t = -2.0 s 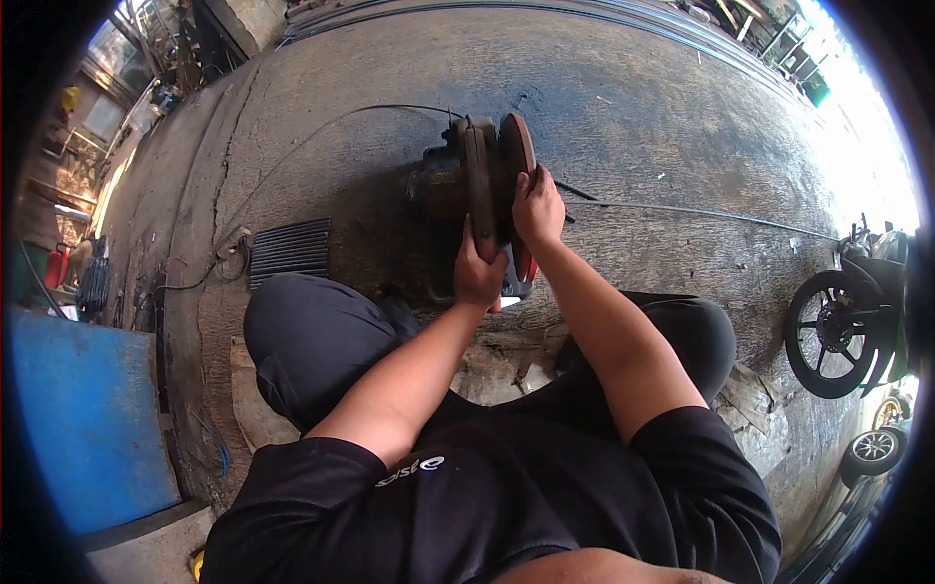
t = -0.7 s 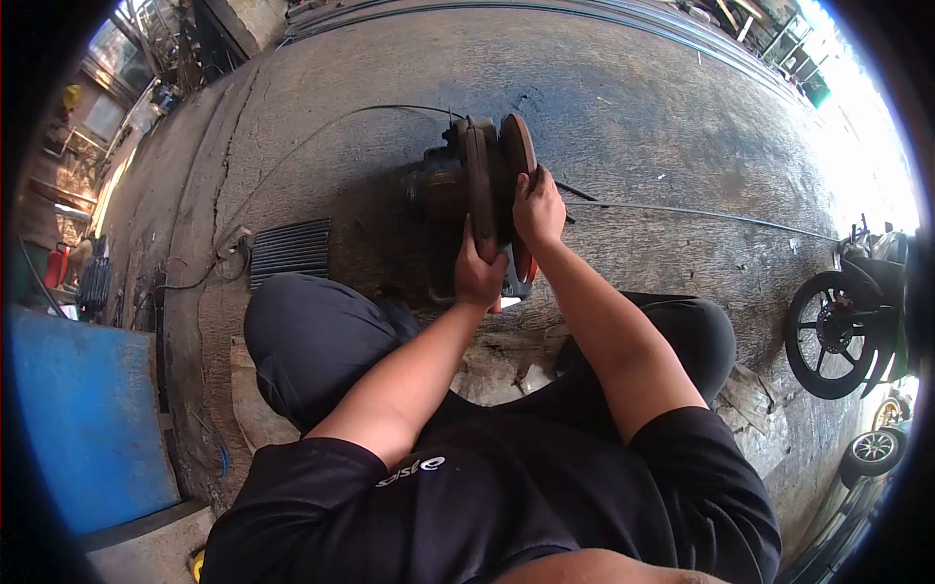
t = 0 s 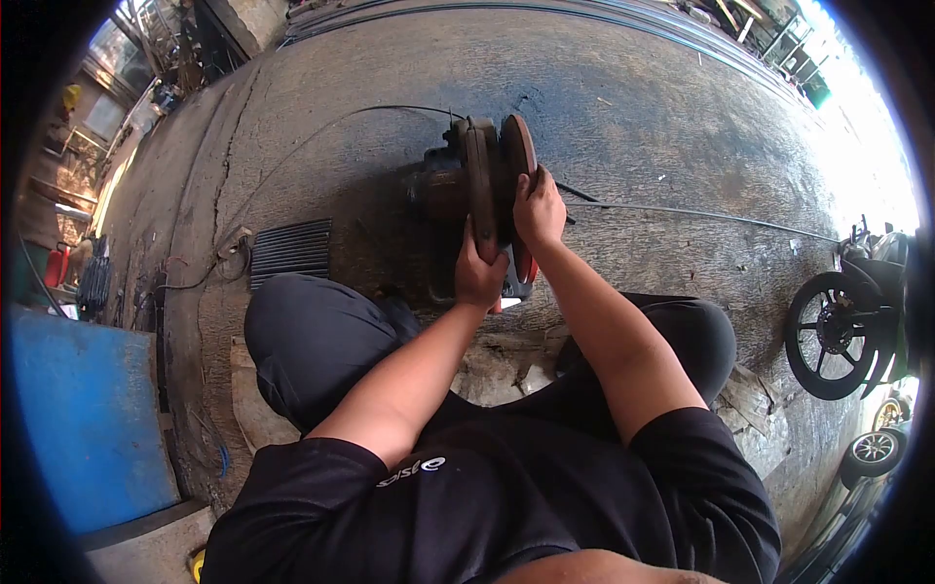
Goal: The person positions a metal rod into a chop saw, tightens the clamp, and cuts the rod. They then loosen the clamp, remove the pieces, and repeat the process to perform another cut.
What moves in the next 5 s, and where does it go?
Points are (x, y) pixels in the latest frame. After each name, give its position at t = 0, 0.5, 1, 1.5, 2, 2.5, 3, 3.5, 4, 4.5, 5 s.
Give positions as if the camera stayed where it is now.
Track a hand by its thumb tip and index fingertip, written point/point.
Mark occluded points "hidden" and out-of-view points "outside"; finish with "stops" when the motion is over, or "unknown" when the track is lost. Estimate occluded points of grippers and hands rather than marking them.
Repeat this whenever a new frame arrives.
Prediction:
red chop saw head: (486, 180) (486, 180) (486, 180) (487, 180) (487, 180) (487, 180) (486, 159) (480, 90) (484, 97) stops
left hand: (502, 255)/(470, 216) (502, 255)/(470, 216) (502, 255)/(469, 216) (503, 255)/(470, 216) (503, 255)/(469, 216) (504, 254)/(469, 215) (501, 164)/(476, 147) (443, 41)/(441, 46) (478, 263)/(471, 265) (495, 309)/(489, 312) (489, 320)/(485, 318)
right hand: (526, 175)/(542, 167) (525, 175)/(542, 167) (526, 175)/(542, 168) (526, 176)/(542, 166) (525, 177)/(541, 167) (526, 176)/(541, 167) (532, 133)/(544, 122) (537, 106)/(548, 96) (574, 140)/(574, 147) (511, 308)/(532, 300) (513, 318)/(517, 318)

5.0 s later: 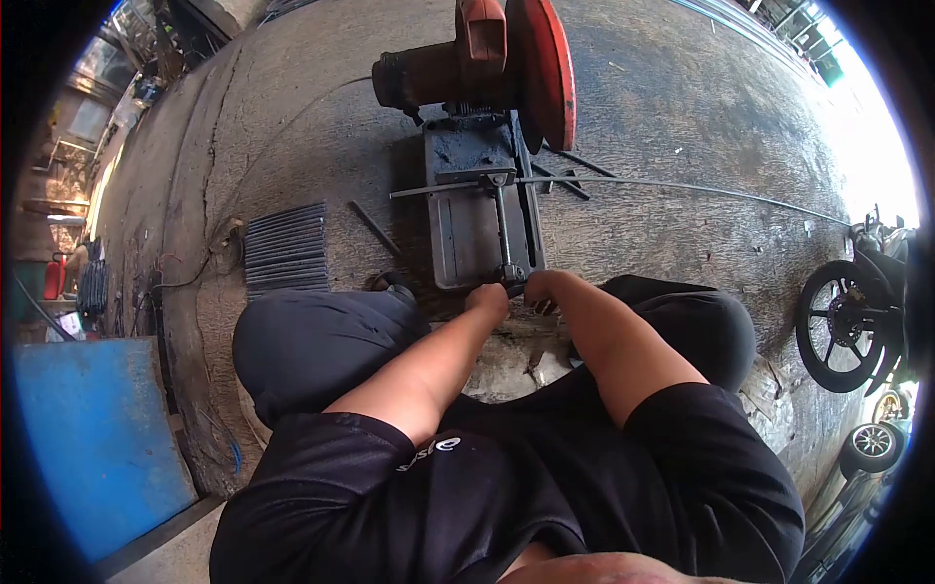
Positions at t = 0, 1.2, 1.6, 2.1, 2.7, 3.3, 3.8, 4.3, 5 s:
left hand: (500, 310)/(495, 307) (478, 323)/(476, 319) (474, 299)/(469, 301) (500, 313)/(482, 314) (470, 289)/(466, 289) (517, 288)/(505, 297) (492, 301)/(485, 292) (484, 277)/(480, 283) (499, 305)/(490, 290)
right hand: (524, 305)/(528, 304) (540, 298)/(529, 297) (561, 314)/(548, 315) (548, 292)/(552, 297) (537, 294)/(525, 294) (547, 288)/(545, 294) (549, 289)/(550, 293) (548, 296)/(534, 295) (549, 286)/(551, 290)

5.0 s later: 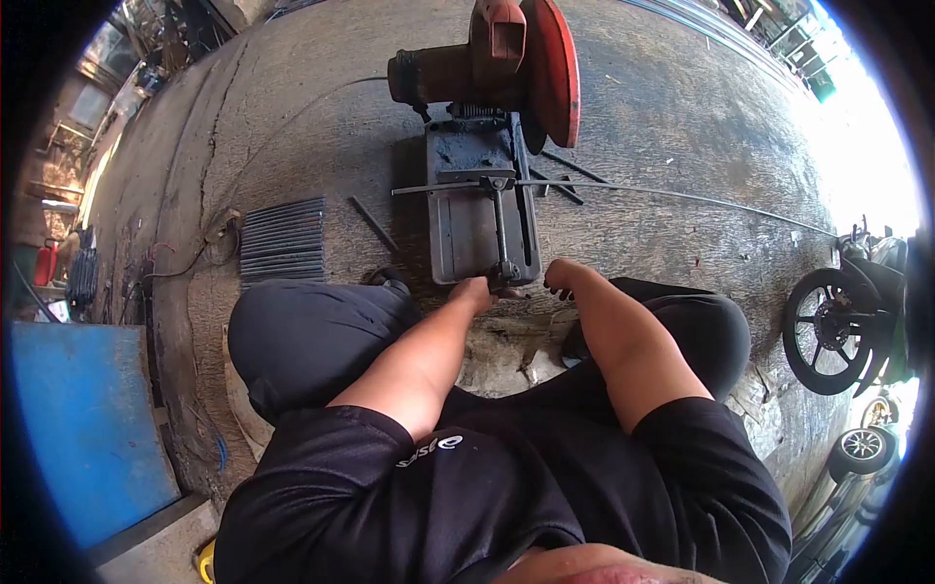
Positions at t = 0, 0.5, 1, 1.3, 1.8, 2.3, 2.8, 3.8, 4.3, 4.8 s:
left hand: (495, 301)/(486, 287) (475, 284)/(469, 283) (504, 275)/(496, 291) (510, 298)/(498, 301) (466, 288)/(460, 286) (468, 286)/(461, 283) (477, 279)/(471, 279) (482, 275)/(475, 278) (482, 276)/(476, 275) (506, 303)/(492, 301)
right hand: (545, 284)/(546, 288) (528, 294)/(515, 295) (543, 299)/(539, 298) (539, 289)/(538, 291) (543, 287)/(541, 291) (533, 291)/(523, 293) (523, 283)/(506, 283) (546, 294)/(535, 293) (547, 298)/(535, 300) (542, 290)/(533, 292)

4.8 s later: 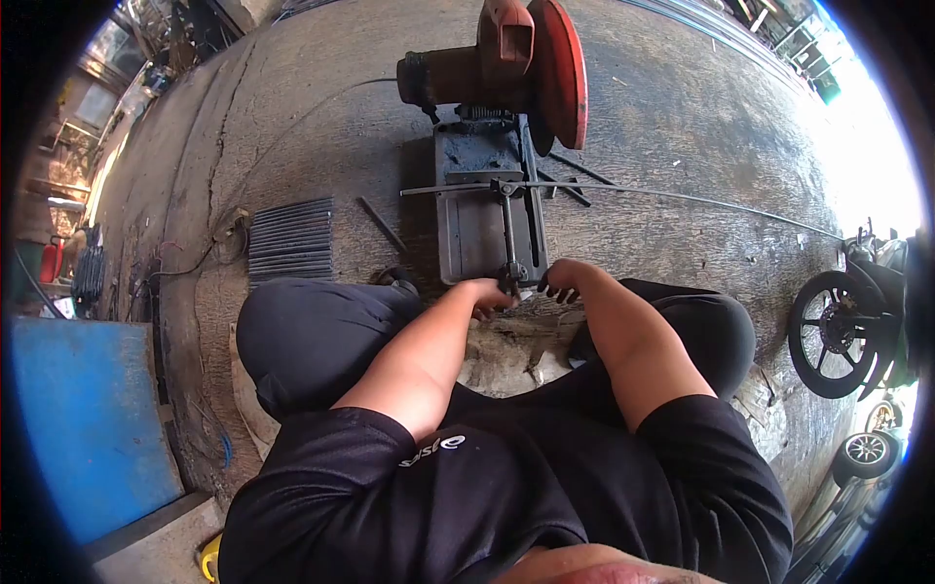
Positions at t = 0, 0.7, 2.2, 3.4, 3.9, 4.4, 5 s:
short metal rod piece: (456, 187) (456, 187) (456, 187) (456, 187) (456, 187) (455, 188) (432, 180)
left hand: (514, 304)/(500, 302) (475, 260)/(467, 267) (506, 292)/(502, 296) (490, 285)/(489, 285) (465, 257)/(464, 269) (440, 191)/(440, 204) (388, 178)/(391, 179)
right hand: (550, 291)/(540, 293) (535, 280)/(520, 278) (547, 293)/(545, 296) (544, 307)/(536, 313) (484, 217)/(479, 220) (470, 184)/(468, 189) (446, 186)/(445, 186)

